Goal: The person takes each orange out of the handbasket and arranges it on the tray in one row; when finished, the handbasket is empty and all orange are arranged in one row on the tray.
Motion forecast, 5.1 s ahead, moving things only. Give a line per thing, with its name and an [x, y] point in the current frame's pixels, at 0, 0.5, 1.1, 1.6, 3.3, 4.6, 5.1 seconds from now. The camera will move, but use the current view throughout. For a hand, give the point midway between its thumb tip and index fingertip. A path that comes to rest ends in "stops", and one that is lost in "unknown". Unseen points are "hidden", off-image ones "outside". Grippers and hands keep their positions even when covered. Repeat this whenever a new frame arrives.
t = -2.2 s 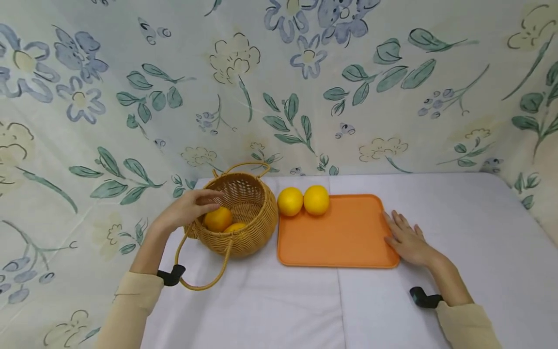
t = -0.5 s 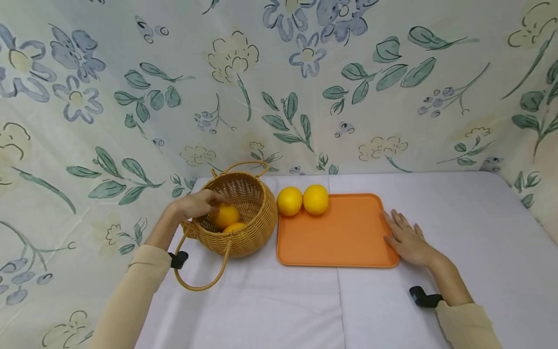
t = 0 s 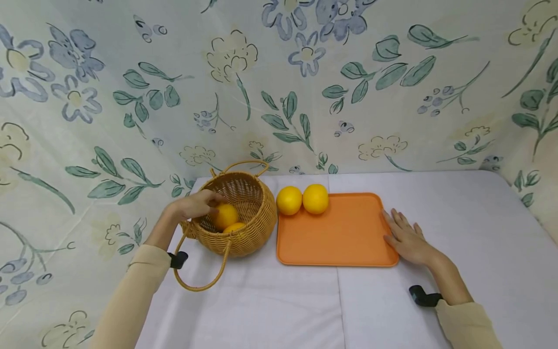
orange: [225, 215] [228, 214] [231, 214] [233, 213] [233, 212] [319, 177] [347, 192]
left hand: [227, 206] [230, 204] [235, 204] [241, 204] [243, 204] [328, 172] [359, 187]

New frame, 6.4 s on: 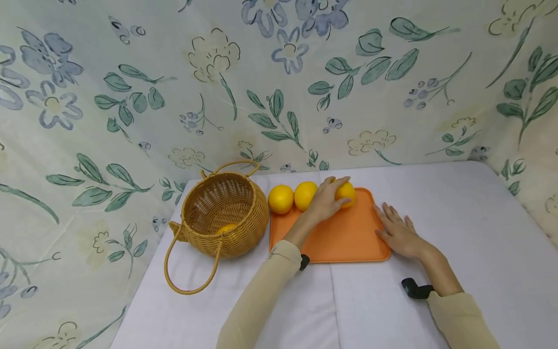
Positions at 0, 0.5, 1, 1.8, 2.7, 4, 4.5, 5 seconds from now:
left hand: [355, 188] [351, 187] [348, 189] [333, 181] [222, 203] [229, 210] [235, 204] [239, 206]

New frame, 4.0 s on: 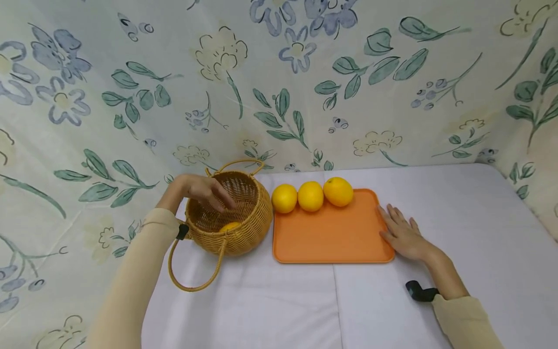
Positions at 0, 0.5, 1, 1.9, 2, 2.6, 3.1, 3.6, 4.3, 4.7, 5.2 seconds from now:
orange: [230, 228] [230, 228] [230, 228] [230, 228] [230, 228] [228, 234] [226, 235] [223, 237] [221, 239] [220, 241] [219, 243]
wicker handbasket: [229, 213] [229, 213] [229, 213] [231, 214] [231, 215] [229, 217] [228, 219] [227, 220] [226, 222] [224, 224] [223, 226]
left hand: [234, 209] [240, 203] [244, 206] [242, 224] [241, 225] [238, 227] [238, 231] [234, 230] [233, 233] [233, 236] [230, 239]

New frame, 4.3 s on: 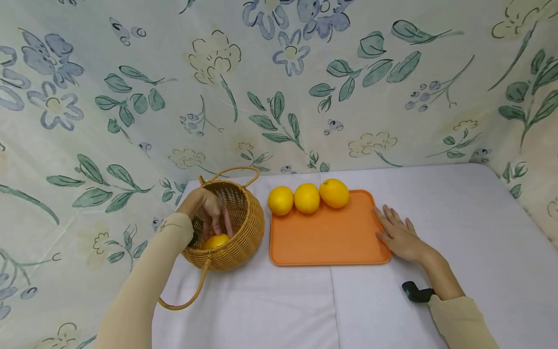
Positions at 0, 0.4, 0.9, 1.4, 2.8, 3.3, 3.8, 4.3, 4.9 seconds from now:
orange: [216, 242] [216, 245] [215, 247] [211, 251] [203, 256] [202, 257] [207, 251] [217, 234] [204, 212]
wicker handbasket: [221, 225] [220, 227] [218, 229] [217, 231] [214, 237] stops
left hand: [229, 236] [228, 240] [226, 242] [224, 242] [220, 249] [217, 252] [221, 244] [225, 225] [202, 201]

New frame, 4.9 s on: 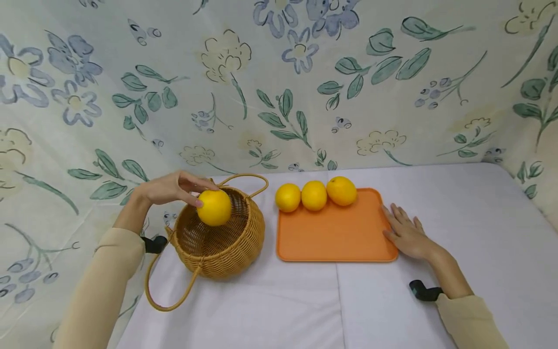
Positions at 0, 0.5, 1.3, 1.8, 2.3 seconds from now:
orange: [214, 207] [203, 204] [269, 221] [292, 215] [297, 218]
left hand: [212, 196] [189, 201] [264, 225] [299, 215] [305, 214]

